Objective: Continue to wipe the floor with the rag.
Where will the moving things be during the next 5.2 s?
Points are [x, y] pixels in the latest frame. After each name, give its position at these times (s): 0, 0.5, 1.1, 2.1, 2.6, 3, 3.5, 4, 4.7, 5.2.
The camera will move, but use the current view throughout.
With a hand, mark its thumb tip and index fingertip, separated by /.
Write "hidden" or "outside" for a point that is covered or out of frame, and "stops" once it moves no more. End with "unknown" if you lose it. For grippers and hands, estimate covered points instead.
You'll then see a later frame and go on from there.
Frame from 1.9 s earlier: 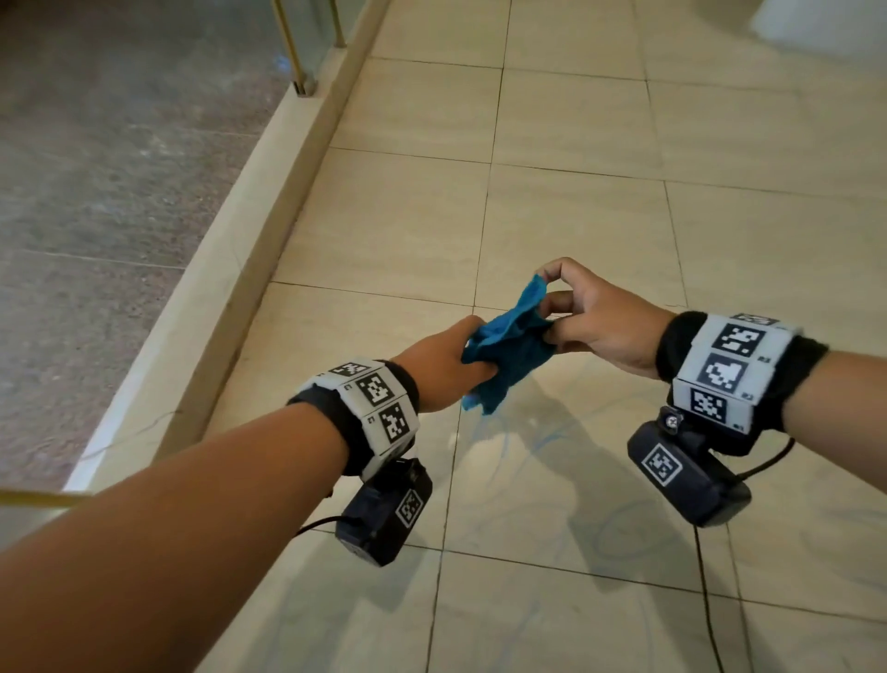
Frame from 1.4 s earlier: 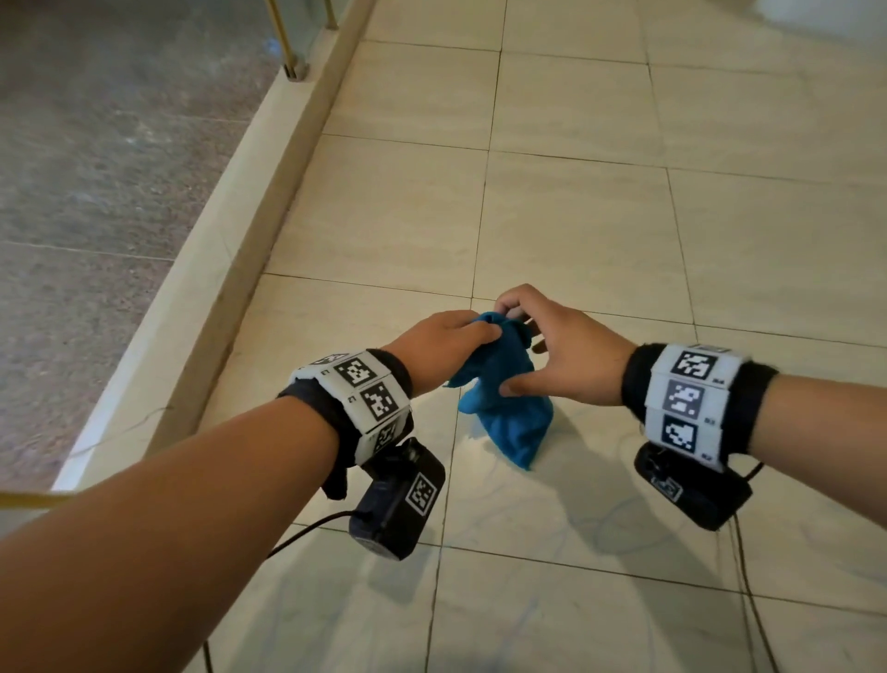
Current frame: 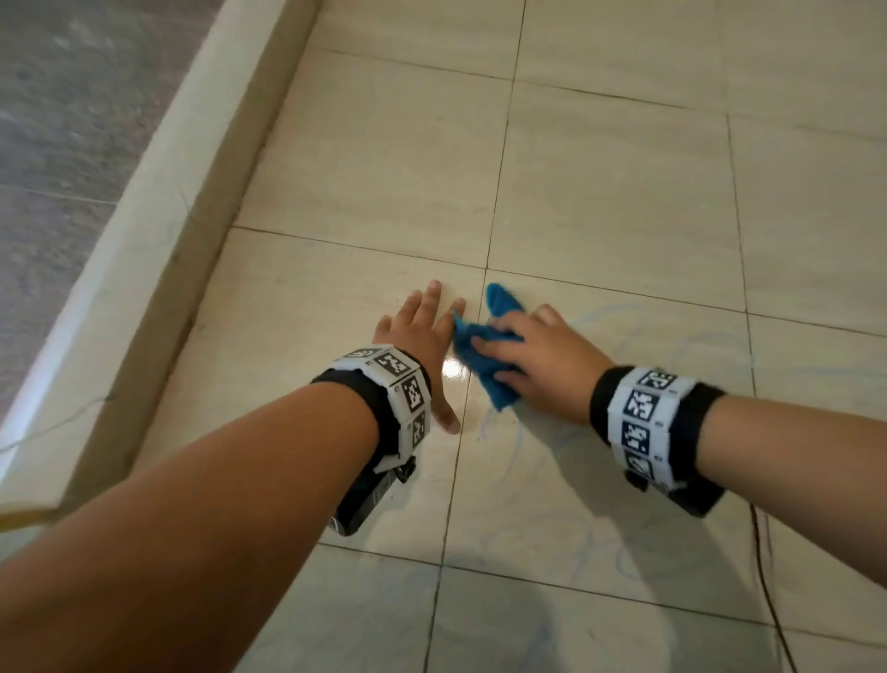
blue rag: [488, 350] [531, 288] [525, 305] [486, 355] [513, 355] [511, 363] [483, 450] [512, 384] [470, 467] [473, 494]
left hand: [453, 425]/[458, 295] [451, 426]/[457, 293] [452, 425]/[459, 291] [451, 424]/[457, 291] [466, 490]/[455, 344] [464, 490]/[452, 342] [463, 486]/[451, 341] [464, 488]/[452, 341] [425, 528]/[454, 370] [428, 520]/[456, 369]
right hand: [494, 361]/[470, 327] [544, 306]/[527, 274] [535, 298]/[520, 271] [496, 370]/[480, 344] [519, 369]/[499, 336] [519, 390]/[493, 353] [505, 490]/[466, 459] [524, 397]/[501, 364] [498, 495]/[463, 465] [494, 541]/[454, 501]

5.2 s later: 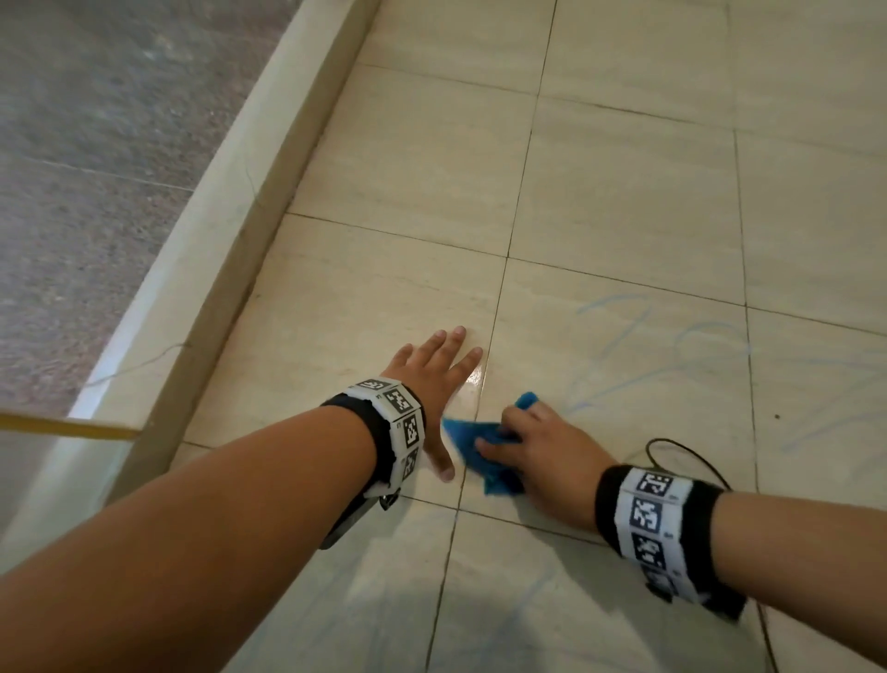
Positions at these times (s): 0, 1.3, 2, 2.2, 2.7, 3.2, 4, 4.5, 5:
blue rag: [488, 450] [587, 298] [609, 292] [562, 347] [632, 298] [580, 347] [574, 367] [557, 404] [610, 388]
left hand: [446, 471]/[477, 342] [509, 421]/[520, 303] [508, 422]/[521, 301] [510, 421]/[521, 303] [508, 421]/[520, 300] [507, 422]/[520, 300] [522, 460]/[544, 335] stops
right hand: [505, 491]/[471, 455] [603, 299]/[580, 276] [627, 293]/[609, 274] [583, 340]/[556, 328] [647, 305]/[633, 282] [602, 356]/[577, 333] [575, 388]/[568, 351] [576, 423]/[553, 403] [620, 400]/[605, 376]

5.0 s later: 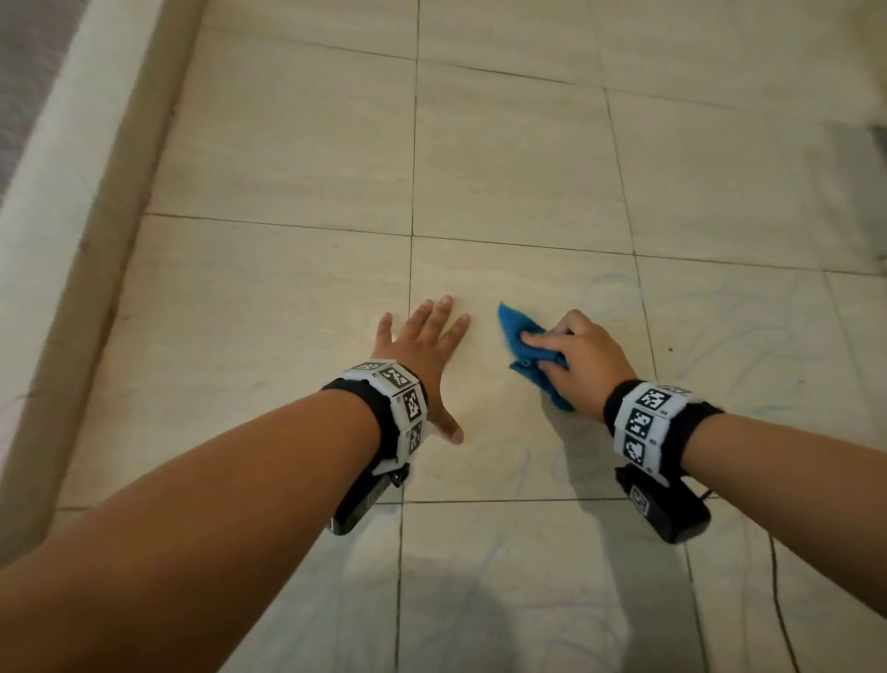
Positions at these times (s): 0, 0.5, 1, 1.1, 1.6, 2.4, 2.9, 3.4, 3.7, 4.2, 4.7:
blue rag: [531, 352] [491, 385] [486, 475] [487, 437] [534, 373] [573, 307] [544, 315] [618, 265] [598, 291] [617, 313] [590, 353]
left hand: [457, 439]/[463, 312] [455, 438]/[463, 310] [439, 471]/[469, 349] [434, 472]/[464, 352] [444, 449]/[464, 345] [528, 382]/[518, 273] [529, 394]/[516, 279] [528, 394]/[516, 279] [528, 395]/[517, 278] [533, 424]/[531, 301] [511, 434]/[517, 314]
right hand: [541, 362]/[525, 342] [509, 406]/[487, 390] [508, 491]/[481, 484] [509, 447]/[485, 438] [543, 384]/[525, 360] [585, 315]/[567, 296] [563, 327]/[538, 304] [633, 281]/[614, 258] [621, 307]/[598, 283] [626, 328]/[612, 303] [598, 373]/[586, 352]

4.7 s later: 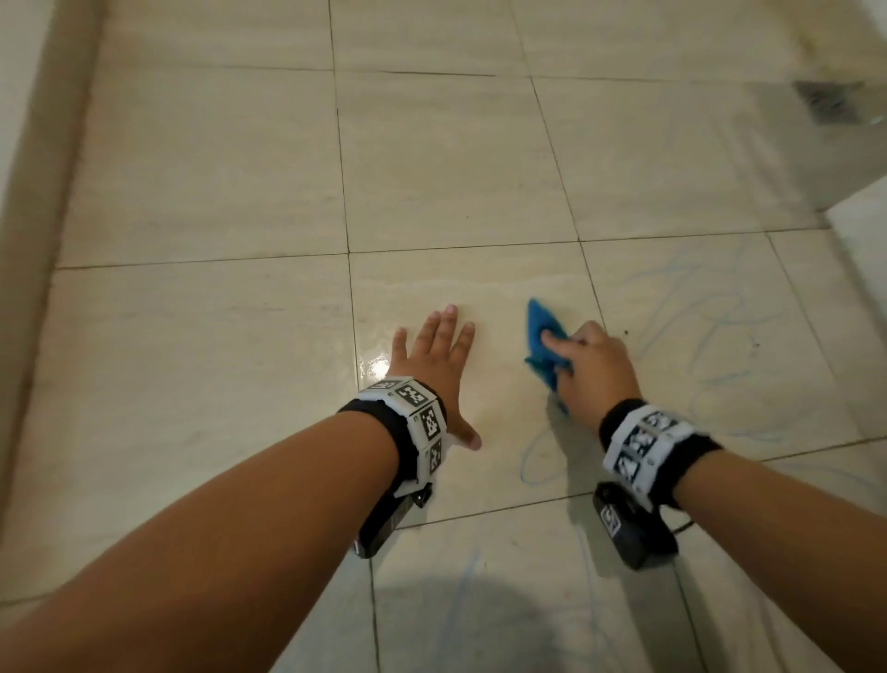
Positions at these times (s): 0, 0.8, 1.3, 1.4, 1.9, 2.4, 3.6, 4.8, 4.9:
blue rag: [546, 347] [557, 373] [533, 413] [550, 383] [568, 366] [523, 428] [520, 460] [544, 457] [568, 398]
left hand: [477, 443]/[467, 318] [504, 469]/[500, 342] [497, 473]/[498, 346] [495, 473]/[498, 346] [494, 472]/[499, 347] [478, 484]/[487, 349] stops
right hand: [557, 366]/[542, 346] [575, 397]/[552, 371] [550, 433]/[527, 410] [562, 392]/[555, 386] [579, 395]/[564, 365] [539, 455]/[517, 425] [547, 483]/[526, 461] [567, 479]/[543, 453] [586, 422]/[567, 394]

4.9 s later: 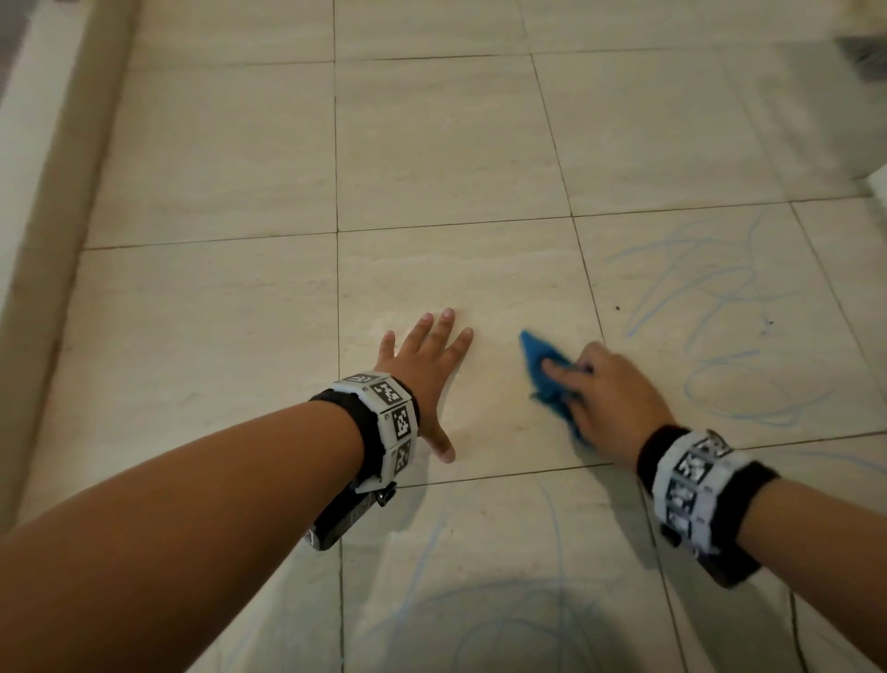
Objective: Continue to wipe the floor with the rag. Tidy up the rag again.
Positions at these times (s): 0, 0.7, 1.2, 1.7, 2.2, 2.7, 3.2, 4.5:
blue rag: [550, 375] [560, 273] [515, 400] [613, 277] [598, 235] [622, 235] [639, 244] [617, 289]
left hand: [448, 456]/[467, 327] [447, 455]/[468, 326] [458, 395]/[460, 299] [603, 254]/[586, 160] [572, 226]/[547, 221] [593, 222]/[620, 185] [637, 255]/[619, 197] [598, 375]/[574, 259]
right hand: [568, 399]/[550, 371] [561, 291]/[561, 269] [520, 385]/[492, 373] [583, 250]/[591, 228] [629, 199]/[626, 197] [640, 240]/[634, 209] [670, 224]/[642, 209] [617, 278]/[620, 274]

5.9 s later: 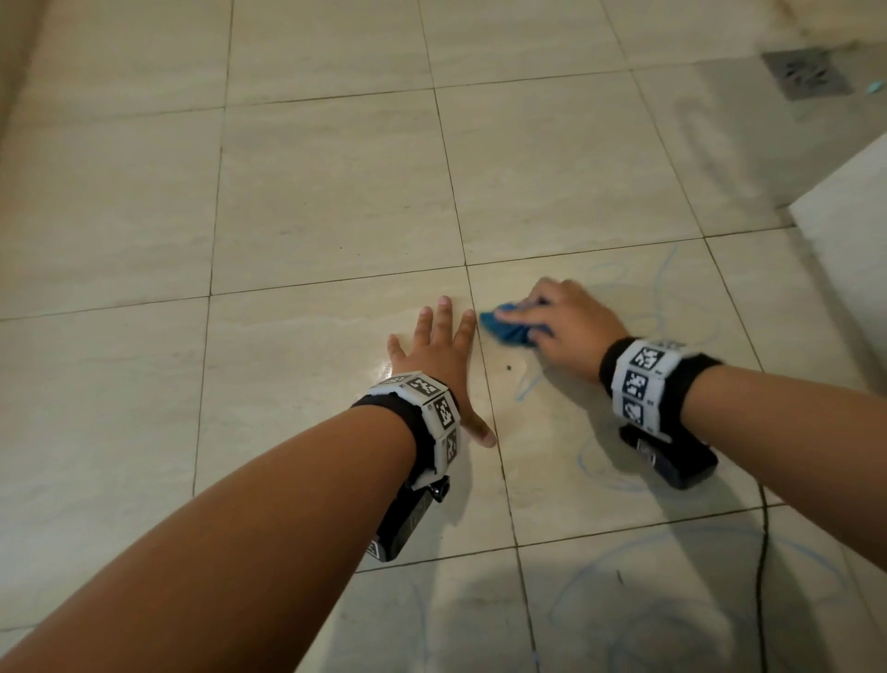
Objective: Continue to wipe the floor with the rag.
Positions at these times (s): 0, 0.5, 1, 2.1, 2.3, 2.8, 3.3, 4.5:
blue rag: [510, 325] [572, 274] [548, 307] [515, 368] [548, 323] [516, 363] [503, 396] [649, 259]
left hand: [487, 443]/[467, 308] [487, 444]/[467, 308] [485, 442]/[467, 307] [494, 463]/[472, 324] [496, 473]/[473, 333] [495, 471]/[474, 332] [496, 470]/[474, 330] [562, 409]/[544, 283]
right hand: [533, 321]/[501, 305] [574, 282]/[569, 262] [568, 311]/[544, 285] [532, 371]/[506, 340] [545, 321]/[551, 307] [521, 376]/[512, 354] [517, 406]/[492, 371] [651, 261]/[666, 250]

